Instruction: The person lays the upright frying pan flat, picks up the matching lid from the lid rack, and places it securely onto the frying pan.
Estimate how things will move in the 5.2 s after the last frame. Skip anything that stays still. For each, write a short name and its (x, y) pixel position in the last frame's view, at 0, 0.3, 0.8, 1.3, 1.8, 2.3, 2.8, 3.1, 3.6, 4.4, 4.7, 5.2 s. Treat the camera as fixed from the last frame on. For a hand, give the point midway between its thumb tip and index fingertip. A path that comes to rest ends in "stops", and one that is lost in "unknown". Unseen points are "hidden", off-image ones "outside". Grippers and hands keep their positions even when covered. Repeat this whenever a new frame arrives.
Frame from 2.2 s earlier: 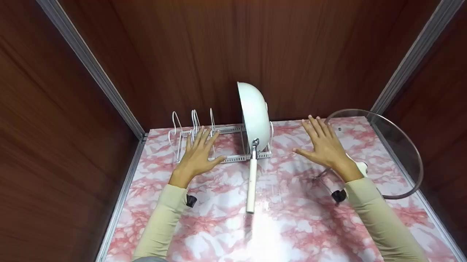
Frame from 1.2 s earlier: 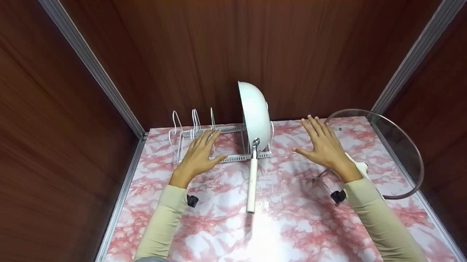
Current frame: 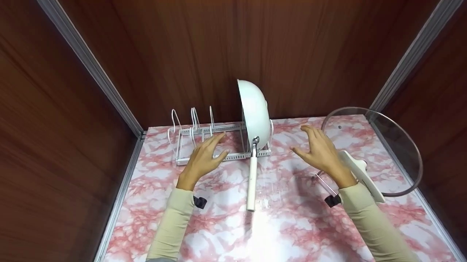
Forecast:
left hand: (231, 140) (232, 140) (233, 142) (234, 144) (236, 147) (239, 149) (242, 151) (245, 153) (248, 155) (253, 158) stops
right hand: (301, 136) (300, 137) (299, 140) (296, 143) (292, 147) (287, 151) (281, 156) (280, 157) (273, 160) (265, 165) (262, 168) (258, 171)

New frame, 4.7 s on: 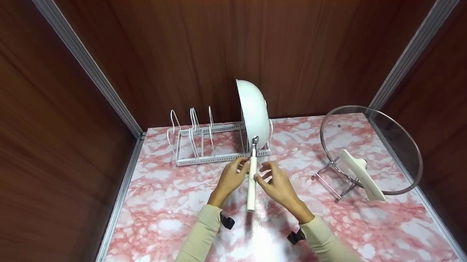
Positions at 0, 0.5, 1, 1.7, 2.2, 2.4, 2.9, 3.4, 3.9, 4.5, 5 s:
left hand: (254, 158) (256, 159) (257, 156) (262, 158) stops
right hand: (261, 168) (257, 171) (254, 175) (251, 178) (249, 183) (247, 184) stops

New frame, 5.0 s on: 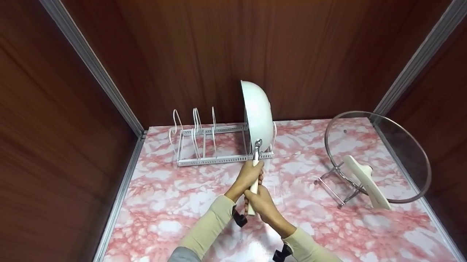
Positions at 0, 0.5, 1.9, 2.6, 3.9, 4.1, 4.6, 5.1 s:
white frying pan with dark interior: (258, 119) (257, 118) (257, 115) (256, 111) (257, 103) (257, 102) (257, 99) (258, 96)
left hand: (266, 164) (266, 164) (266, 162) (266, 159) (267, 154) (267, 154) stops

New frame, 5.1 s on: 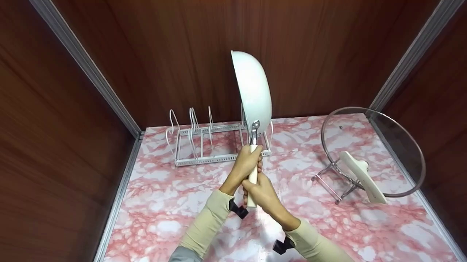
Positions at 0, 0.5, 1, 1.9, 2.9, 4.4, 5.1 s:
white frying pan with dark interior: (253, 95) (254, 93) (256, 89) (258, 87) (257, 86) (254, 88) (253, 90)

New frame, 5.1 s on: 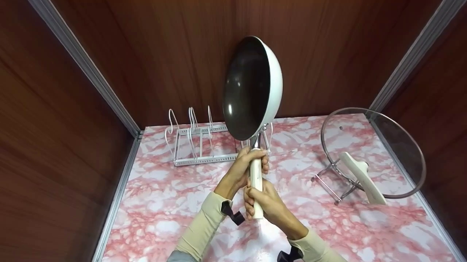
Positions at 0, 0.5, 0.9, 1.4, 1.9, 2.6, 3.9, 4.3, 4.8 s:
white frying pan with dark interior: (252, 90) (250, 90) (249, 91) (247, 92) (248, 95) (248, 100) (248, 107) stops
left hand: (268, 151) (262, 145) (262, 146) (262, 150) (262, 152) (261, 157) (259, 160) stops
right hand: (250, 188) (250, 189) (249, 191) (247, 191) (246, 190) (244, 193) (240, 196) (239, 195) (255, 177)

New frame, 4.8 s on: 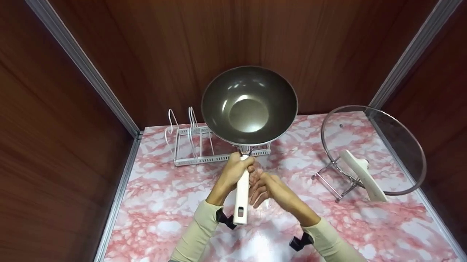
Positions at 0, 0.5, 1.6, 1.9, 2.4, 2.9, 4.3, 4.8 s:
white frying pan with dark interior: (250, 108) (250, 110) (252, 116) (255, 116) (259, 122) (263, 125) (269, 125) (272, 125)
left hand: (257, 160) (258, 162) (254, 169) (253, 170) (252, 175) (251, 176) (247, 176) (242, 172)
right hand: (257, 176) (282, 150) (302, 119) (303, 111) (305, 105) (302, 124) (313, 129) (316, 131)

